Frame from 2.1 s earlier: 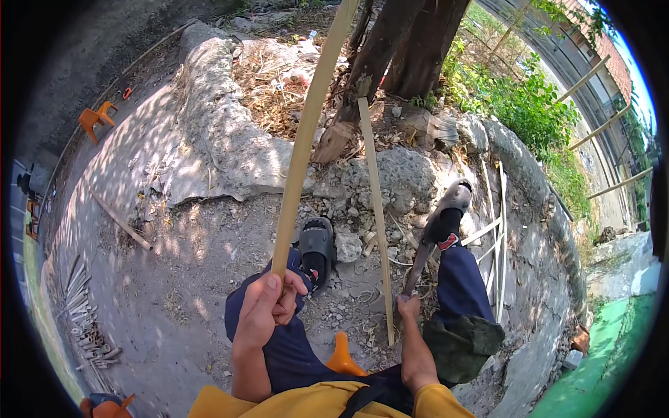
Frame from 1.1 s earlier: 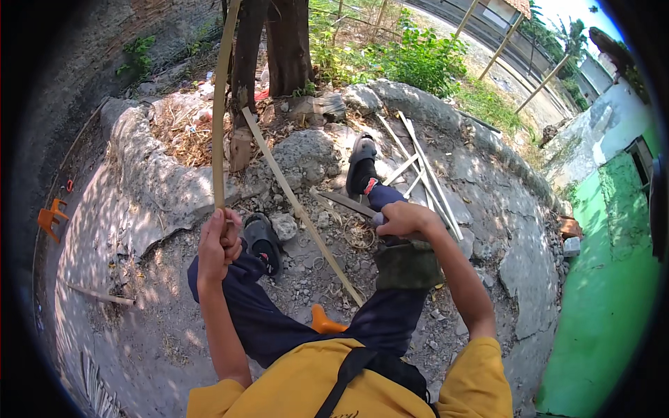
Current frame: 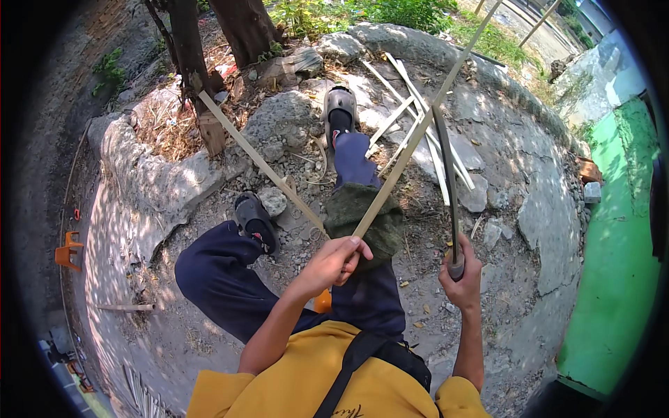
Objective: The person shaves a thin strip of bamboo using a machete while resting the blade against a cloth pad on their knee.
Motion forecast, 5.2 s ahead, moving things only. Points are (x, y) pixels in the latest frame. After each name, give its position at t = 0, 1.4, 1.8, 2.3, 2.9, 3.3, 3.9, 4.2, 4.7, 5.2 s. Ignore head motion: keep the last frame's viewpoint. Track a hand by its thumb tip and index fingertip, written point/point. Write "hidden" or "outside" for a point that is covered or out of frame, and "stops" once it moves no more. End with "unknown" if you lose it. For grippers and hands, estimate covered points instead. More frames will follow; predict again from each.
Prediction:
thin bamboo strip: (426, 121) (438, 154) (433, 165) (400, 215) (395, 220) (402, 217) (403, 219) (397, 215) (395, 221) (398, 222)
machete with wooden handle: (452, 188) (345, 236) (355, 224) (364, 217) (362, 217) (361, 221) (363, 218) (354, 226) (364, 214) (367, 211)
left hand: (355, 233)/(366, 255) (359, 249)/(354, 264) (346, 270)/(340, 288) (294, 320)/(286, 333) (310, 309)/(293, 286) (358, 257)/(353, 269) (360, 259)/(355, 275) (349, 265)/(344, 281) (348, 266)/(343, 282) (352, 270)/(347, 283)
right hand: (443, 262)/(456, 222) (387, 265)/(396, 254) (395, 261)/(402, 252) (401, 257)/(407, 250) (402, 257)/(407, 250) (400, 260)/(407, 252) (403, 261)/(410, 253) (396, 262)/(403, 254) (400, 258)/(404, 249) (402, 257)/(408, 248)

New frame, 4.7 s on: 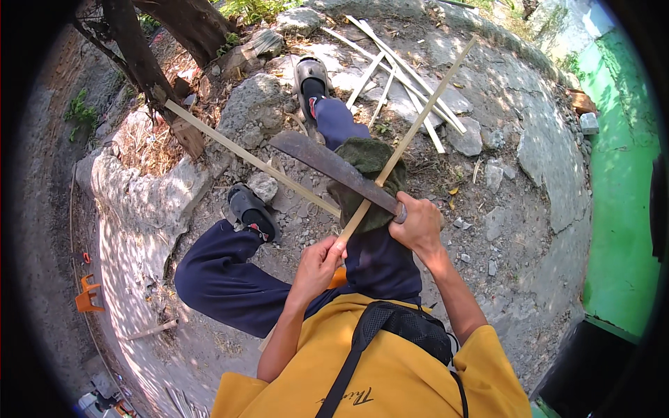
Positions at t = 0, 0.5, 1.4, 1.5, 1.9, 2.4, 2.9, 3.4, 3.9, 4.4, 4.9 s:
thin bamboo strip: (383, 178) (386, 179) (382, 179) (385, 176) (384, 175) (377, 180) (382, 182) (381, 187) (359, 218) (355, 220) (353, 222)
machete with wooden handle: (349, 178) (352, 174) (347, 180) (347, 181) (343, 191) (342, 186) (345, 191) (348, 186) (349, 180) (347, 179) (353, 177)
left hand: (343, 236)/(342, 253) (349, 238)/(347, 253) (344, 239)/(344, 256) (344, 242)/(344, 259) (345, 235)/(345, 250) (337, 239)/(334, 244) (360, 213)/(358, 226) (350, 234)/(348, 250) (313, 283)/(313, 297) (325, 262)/(327, 266) (320, 253)/(322, 264)

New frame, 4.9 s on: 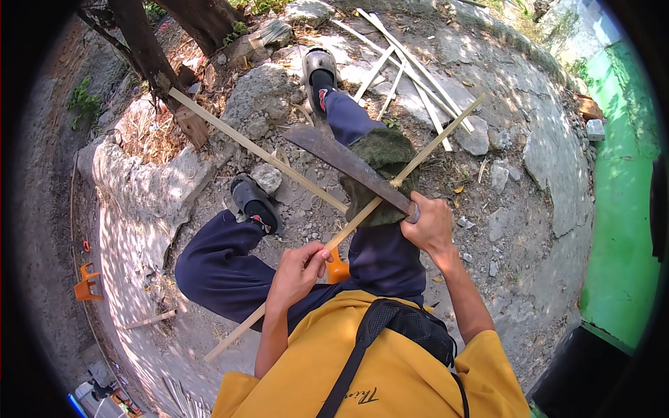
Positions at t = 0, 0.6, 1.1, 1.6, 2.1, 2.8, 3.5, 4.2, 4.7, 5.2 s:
thin bamboo strip: (360, 217) (360, 216) (327, 254) (286, 289) (234, 223) (322, 173) (363, 174) (366, 186) (378, 174) (375, 146)
machete with wooden handle: (361, 171) (360, 174) (372, 166) (371, 162) (386, 157) (479, 172) (347, 193) (344, 193) (340, 191) (334, 171)
left hand: (325, 248)/(327, 259) (326, 249)/(327, 260) (283, 293)/(284, 305) (216, 347)/(221, 357) (175, 347)/(184, 359) (291, 217)/(298, 231) (345, 200)/(337, 197) (330, 251)/(332, 265) (359, 209)/(360, 224) (351, 187)/(353, 206)
right hand: (408, 214)/(414, 205) (409, 213)/(413, 204) (413, 210)/(417, 200) (415, 206)/(419, 197) (413, 210)/(420, 202) (455, 205)/(457, 208) (396, 232)/(404, 218) (393, 230)/(400, 213) (390, 223)/(398, 206) (386, 205)/(394, 186)

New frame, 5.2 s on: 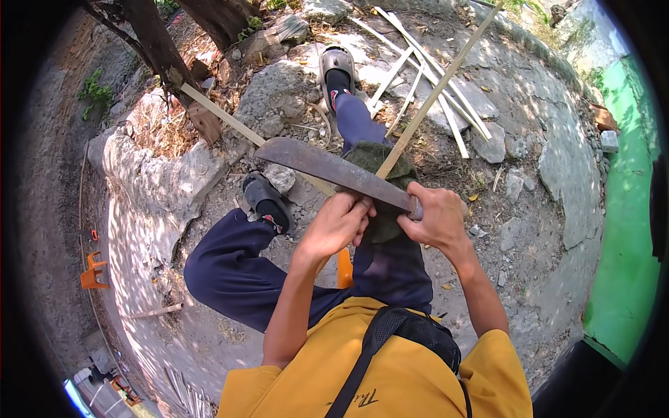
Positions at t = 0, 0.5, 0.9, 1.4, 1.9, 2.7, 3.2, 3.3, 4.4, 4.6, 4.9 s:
thin bamboo strip: (395, 155) (394, 155) (389, 160) (386, 162) (384, 162) (387, 166) (401, 175) (396, 178) (397, 181) (395, 187) (377, 210)
left hand: (369, 196)/(370, 214) (368, 196)/(371, 211) (362, 211)/(364, 227) (351, 221)/(353, 238) (350, 220)/(351, 236) (348, 232)/(350, 248) (363, 226)/(360, 242) (359, 231)/(357, 248) (358, 243)/(359, 259) (354, 250)/(356, 266) (327, 285)/(329, 297)
right hand: (403, 214)/(412, 196) (394, 215)/(403, 199) (395, 209)/(404, 196) (391, 217)/(398, 200) (396, 215)/(403, 199) (398, 217)/(409, 203) (395, 218)/(405, 206) (394, 218)/(403, 206) (398, 215)/(406, 200) (400, 211)/(409, 199) (400, 208)/(408, 193)

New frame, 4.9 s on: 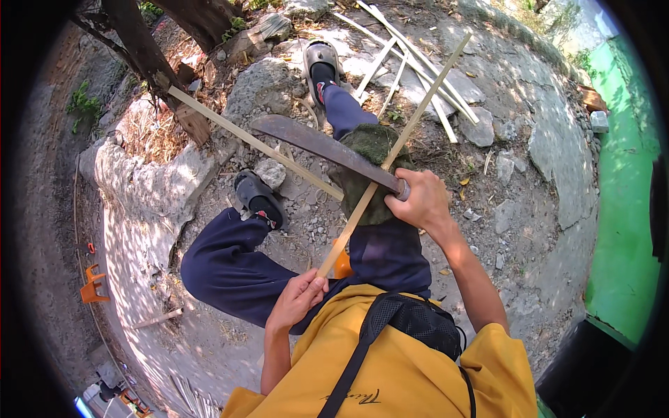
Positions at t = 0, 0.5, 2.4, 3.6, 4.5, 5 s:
thin bamboo strip: (367, 196) (362, 196) (328, 252) (256, 280) (248, 215) (237, 199)
machete with wooden handle: (346, 158) (342, 162) (343, 159) (381, 130) (472, 183) (469, 189)
left hand: (323, 275)/(325, 288) (352, 221)/(352, 223) (351, 223)/(346, 218) (247, 294)/(255, 306) (262, 211)/(256, 218) (274, 193)/(262, 197)
right hand: (390, 194)/(397, 178) (387, 196)/(394, 183) (388, 195)/(397, 184) (406, 190)/(406, 182) (465, 196)/(485, 175) (456, 208)/(461, 200)

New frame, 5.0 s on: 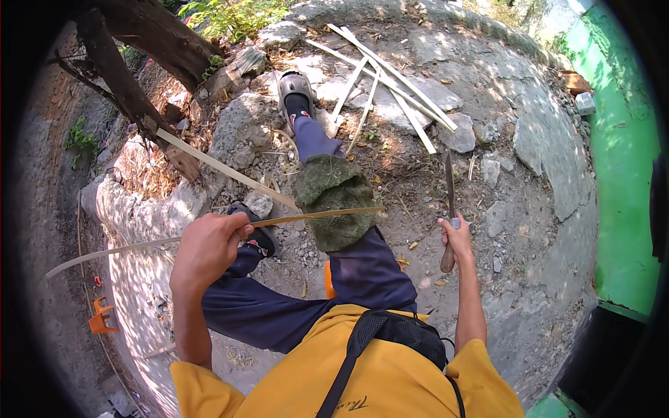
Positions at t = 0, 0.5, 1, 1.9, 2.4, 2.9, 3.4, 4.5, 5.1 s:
thin bamboo strip: (214, 232) (222, 199) (227, 178) (303, 137) (304, 149) (301, 169) (309, 165) (353, 156) (355, 167)
machete with wooden handle: (451, 196) (406, 153) (418, 167) (408, 180) (415, 176) (398, 182) (404, 176) (379, 162) (347, 191)
left hand: (245, 224)/(236, 229) (272, 204)/(263, 205) (281, 194)/(273, 197) (308, 145)/(318, 141) (295, 163)/(281, 130) (355, 233)/(373, 218) (351, 234)/(369, 221) (339, 223)/(341, 220) (337, 261)/(345, 263)
right hand: (439, 217)/(445, 209) (405, 220)/(419, 177) (407, 233)/(417, 192) (387, 260)/(402, 202) (391, 260)/(405, 198) (382, 263)/(393, 205) (388, 260)/(404, 202) (394, 247)/(403, 200) (378, 255)/(388, 205)

